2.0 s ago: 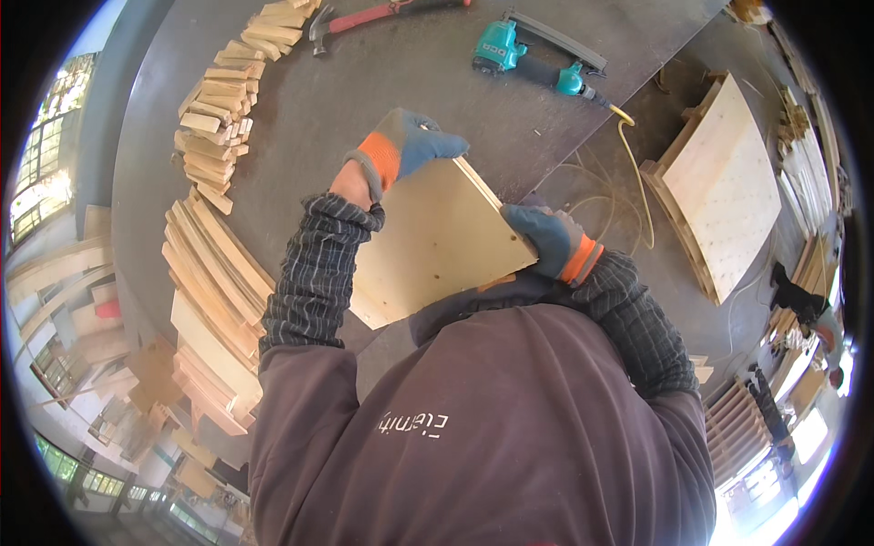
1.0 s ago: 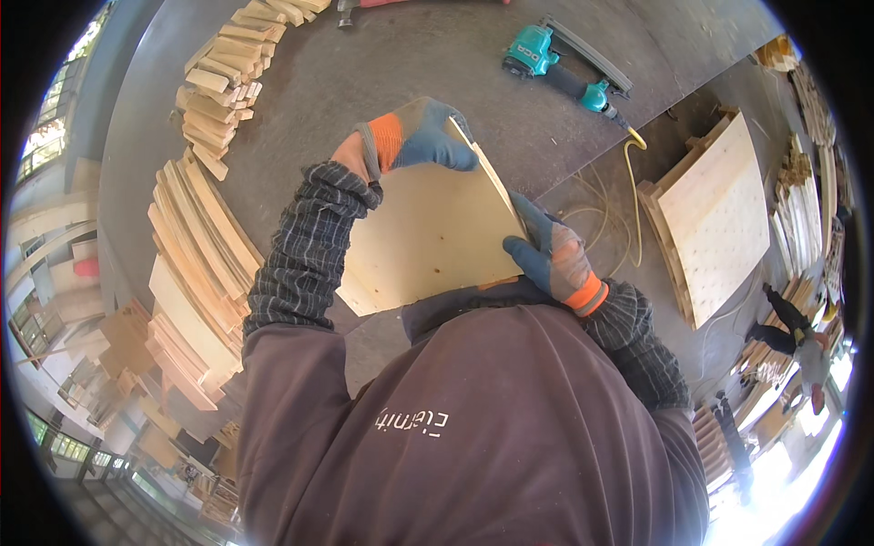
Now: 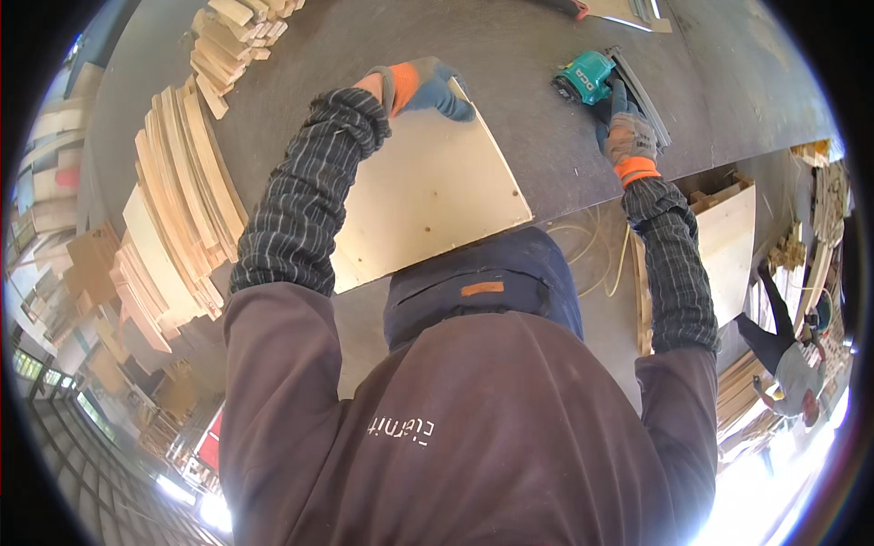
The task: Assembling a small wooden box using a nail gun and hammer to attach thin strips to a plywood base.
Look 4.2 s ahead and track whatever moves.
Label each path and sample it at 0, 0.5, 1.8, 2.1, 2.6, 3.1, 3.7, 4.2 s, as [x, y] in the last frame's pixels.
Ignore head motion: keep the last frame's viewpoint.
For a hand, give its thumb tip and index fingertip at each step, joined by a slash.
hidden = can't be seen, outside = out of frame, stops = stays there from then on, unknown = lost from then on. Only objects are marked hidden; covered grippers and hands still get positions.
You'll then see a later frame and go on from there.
plywood panel with wooden frame: [421, 195] [420, 179] [423, 186] [424, 186] [429, 189] [442, 186] [433, 190] [409, 187]
teal pneumatic nail gun: [608, 93] [581, 183] [574, 182] [554, 157] [519, 128] [545, 149] [551, 183] [620, 121]
left hand: [470, 111]/[460, 103] [468, 104]/[463, 90] [467, 88]/[462, 84] [483, 91]/[465, 87] [457, 87]/[457, 88] [499, 90]/[483, 85] [489, 93]/[472, 87] [493, 81]/[469, 66]
right hand: [604, 123]/[621, 83] [585, 212]/[584, 207] [573, 208]/[571, 203] [553, 186]/[550, 173] [517, 157]/[517, 150] [538, 174]/[538, 168] [547, 209]/[544, 199] [625, 145]/[626, 126]

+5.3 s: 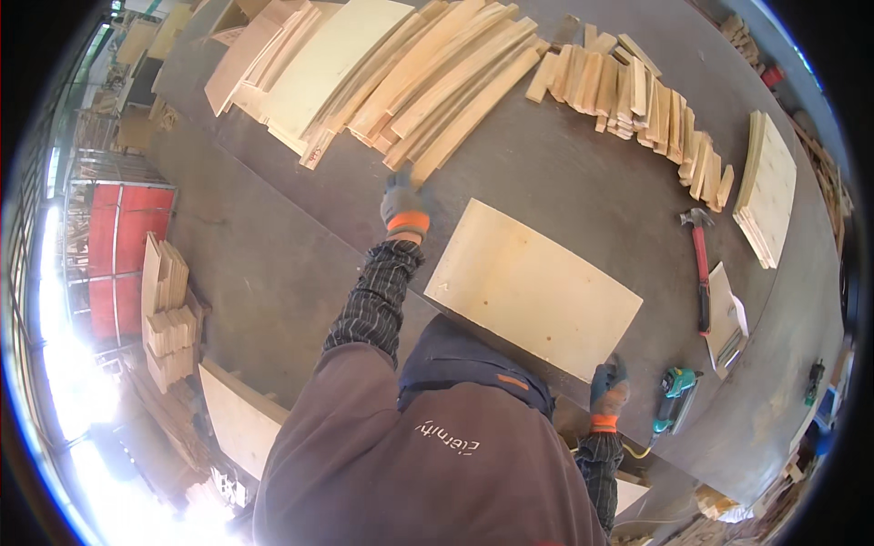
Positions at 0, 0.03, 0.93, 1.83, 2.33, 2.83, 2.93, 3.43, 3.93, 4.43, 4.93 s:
plywood panel with wooden frame: [530, 288] [530, 288] [530, 288] [530, 288] [530, 288] [525, 298] [524, 300] [521, 305] [520, 312] [518, 313] [525, 307]
long wooden strip with dark streaks: [462, 109] [462, 109] [475, 103] [573, 240] [561, 240] [558, 245] stops
long pale wooden strip: [477, 112] [475, 112] [515, 126] stops
left hand: [421, 181]/[403, 168] [424, 182]/[408, 170] [433, 172]/[423, 161] [486, 190]/[490, 186] [468, 199]/[470, 190] [464, 209]/[461, 196] [464, 211]/[459, 201] [461, 217]/[456, 212] [460, 222]/[456, 216] [457, 224]/[453, 218] [467, 219]/[475, 208]
right hand: [605, 368]/[618, 353] [605, 367]/[618, 353] [595, 363]/[606, 350] [649, 297]/[660, 285] [638, 290]/[644, 284] [632, 304]/[633, 300] [631, 307]/[632, 304] [632, 314]/[638, 311] [632, 320]/[637, 320] [632, 324]/[639, 320] [634, 317]/[638, 309]

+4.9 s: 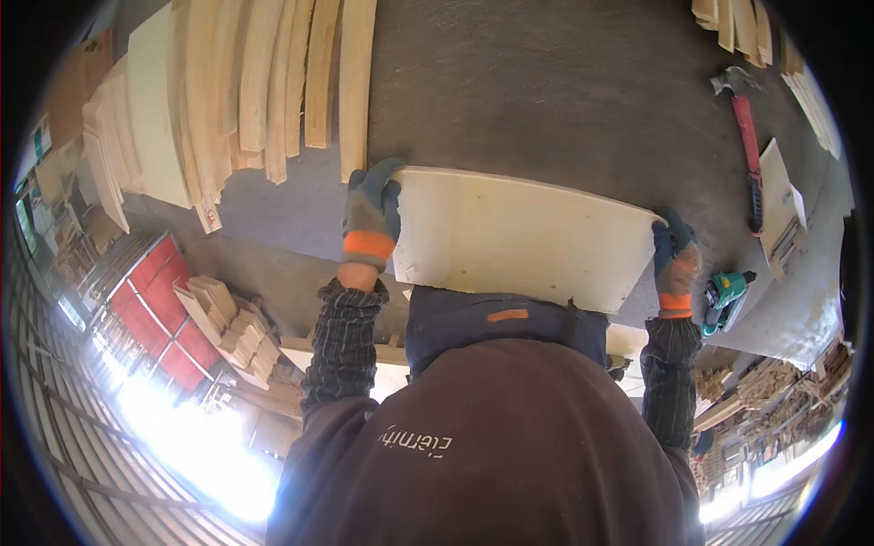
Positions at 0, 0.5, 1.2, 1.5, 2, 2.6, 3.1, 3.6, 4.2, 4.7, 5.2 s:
plywood panel with wooden frame: [519, 239] [521, 243] [521, 240] [521, 237] [540, 241] [571, 263] [560, 257] [559, 255] [546, 247] [535, 240] [543, 284]
long wooden strip with dark streaks: [526, 182] [526, 184] [527, 177] [524, 167] [550, 159] [539, 258] [515, 269] [511, 272] [506, 280] [505, 280] [544, 299]
left hand: [394, 186]/[398, 164] [390, 187]/[396, 167] [391, 183]/[394, 164] [390, 179]/[389, 160] [387, 172]/[388, 148] [361, 272]/[340, 255] [357, 279]/[338, 260] [355, 280]/[336, 260] [371, 285]/[358, 270] [379, 282]/[368, 269] [388, 308]/[377, 290]
right hand: [662, 225]/[666, 210] [660, 225]/[661, 210] [656, 222]/[659, 208] [654, 216]/[658, 203] [684, 228]/[689, 215] [666, 345]/[696, 344] [643, 361]/[668, 354] [642, 360]/[667, 353] [626, 355]/[647, 348] [628, 349]/[646, 338] [678, 360]/[698, 340]

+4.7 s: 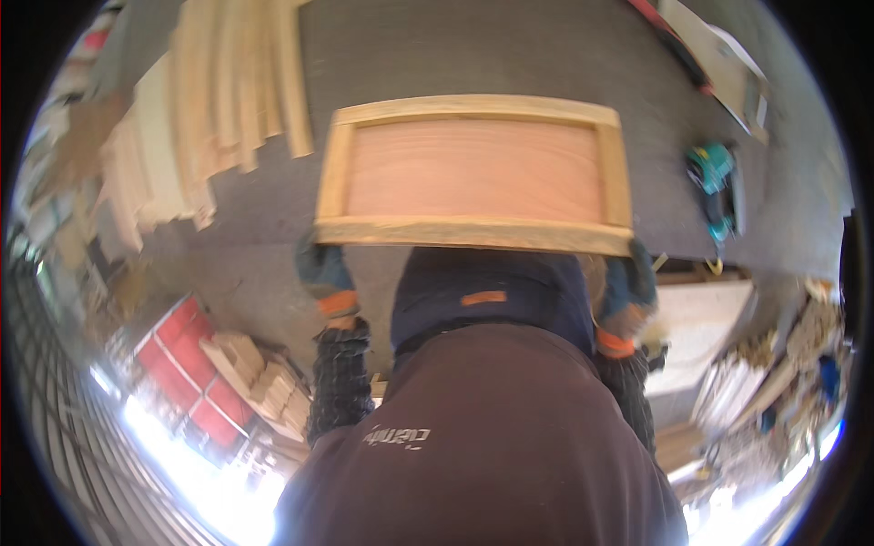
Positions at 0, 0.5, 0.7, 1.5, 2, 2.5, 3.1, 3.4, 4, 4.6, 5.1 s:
plywood panel with wooden frame: [475, 169] [459, 184] [453, 170] [455, 151] [389, 186] [368, 198] [344, 200] [350, 197] [369, 199] [333, 218] [385, 185]
long wooden strip with dark streaks: [472, 233] [503, 201] [502, 164] [518, 127] [509, 33] [443, 31] stops
long wooden strip with rough edge: hidden [271, 62] [271, 62] [271, 62] [271, 62] [271, 62] [271, 40] [241, 76] [249, 198] [322, 217] [364, 204]
left hand: [336, 236]/[324, 225] [327, 236]/[315, 216] [319, 209]/[302, 193] [330, 194]/[290, 169] [335, 219]/[326, 213] [319, 247]/[308, 244] [329, 254]/[313, 245] [329, 249]/[313, 237] [315, 233]/[296, 217] [311, 234]/[285, 214] [293, 227]/[296, 210]
right hand: [620, 264]/[636, 244] [672, 236]/[688, 206] [695, 198]/[699, 170] [722, 157]/[727, 128] outside/[629, 11] outside [293, 91]/[290, 87] [266, 103]/[249, 105] [253, 201]/[260, 170] [333, 216]/[339, 191] [408, 78]/[407, 27]

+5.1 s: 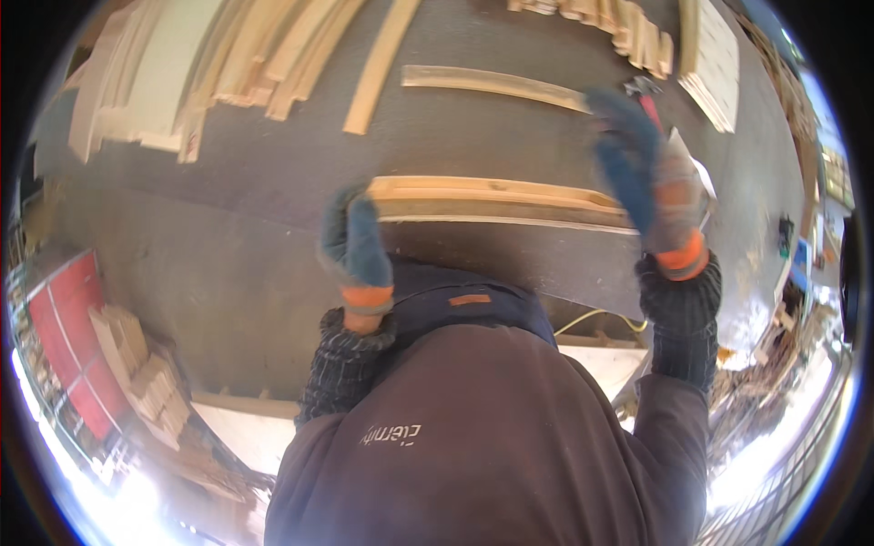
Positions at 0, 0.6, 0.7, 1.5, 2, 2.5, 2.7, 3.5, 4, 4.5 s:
plywood panel with wooden frame: [498, 199] [552, 200] [555, 200] [553, 196] [507, 233] [503, 231] [508, 232] [500, 231] [527, 231] [537, 234]
long wooden strip with rough edge: [498, 210] [599, 210] [602, 209] [599, 203] [555, 189] hidden hidden hidden hidden hidden
left hand: [366, 200]/[371, 183] [343, 190]/[354, 171] [342, 190]/[355, 171] [339, 164]/[359, 161] [394, 133]/[392, 147] [410, 139]/[401, 146] [414, 135]/[400, 145] [551, 193]/[551, 179] stops
right hand: [610, 149]/[608, 111] [669, 222]/[658, 206] [667, 223]/[655, 209] [662, 228]/[655, 211] [611, 229]/[607, 226] [597, 223]/[596, 229] [597, 226]/[595, 232] [597, 223]/[596, 230] [615, 252]/[606, 251] [661, 276]/[674, 265]

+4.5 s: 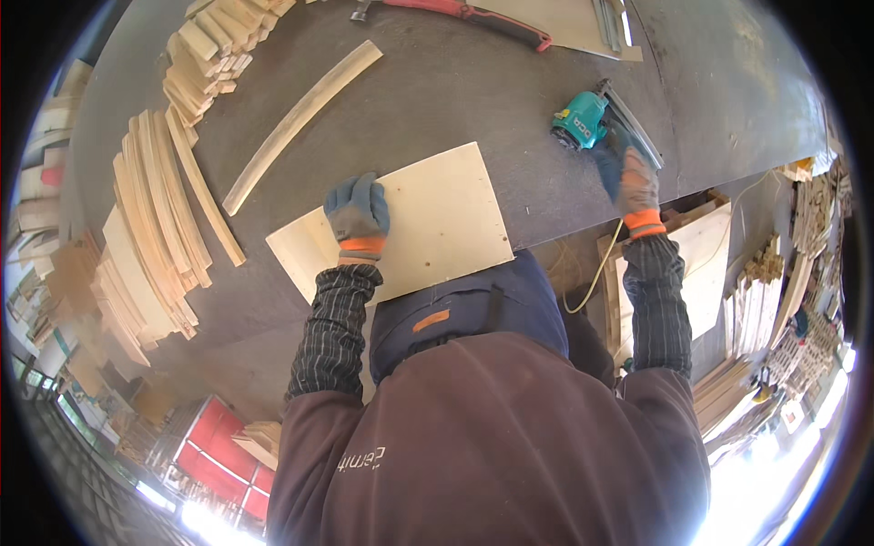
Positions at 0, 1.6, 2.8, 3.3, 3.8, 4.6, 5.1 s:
plywood panel with wooden frame: [403, 229] [389, 239] [345, 276] [349, 259] [359, 250] [379, 240] [392, 234]
teal pneumatic nail gun: [601, 126] [532, 192] [270, 260] [300, 254] [357, 233] [453, 199] [512, 179]
left hand: [381, 186]/[375, 176] [385, 185]/[380, 180] [280, 234]/[273, 228] stops
right hand: [611, 147]/[621, 119] [545, 208]/[545, 202] [297, 258]/[301, 247] [333, 248]/[331, 241] [390, 229]/[386, 219] [474, 204]/[471, 191] [524, 189]/[523, 177]

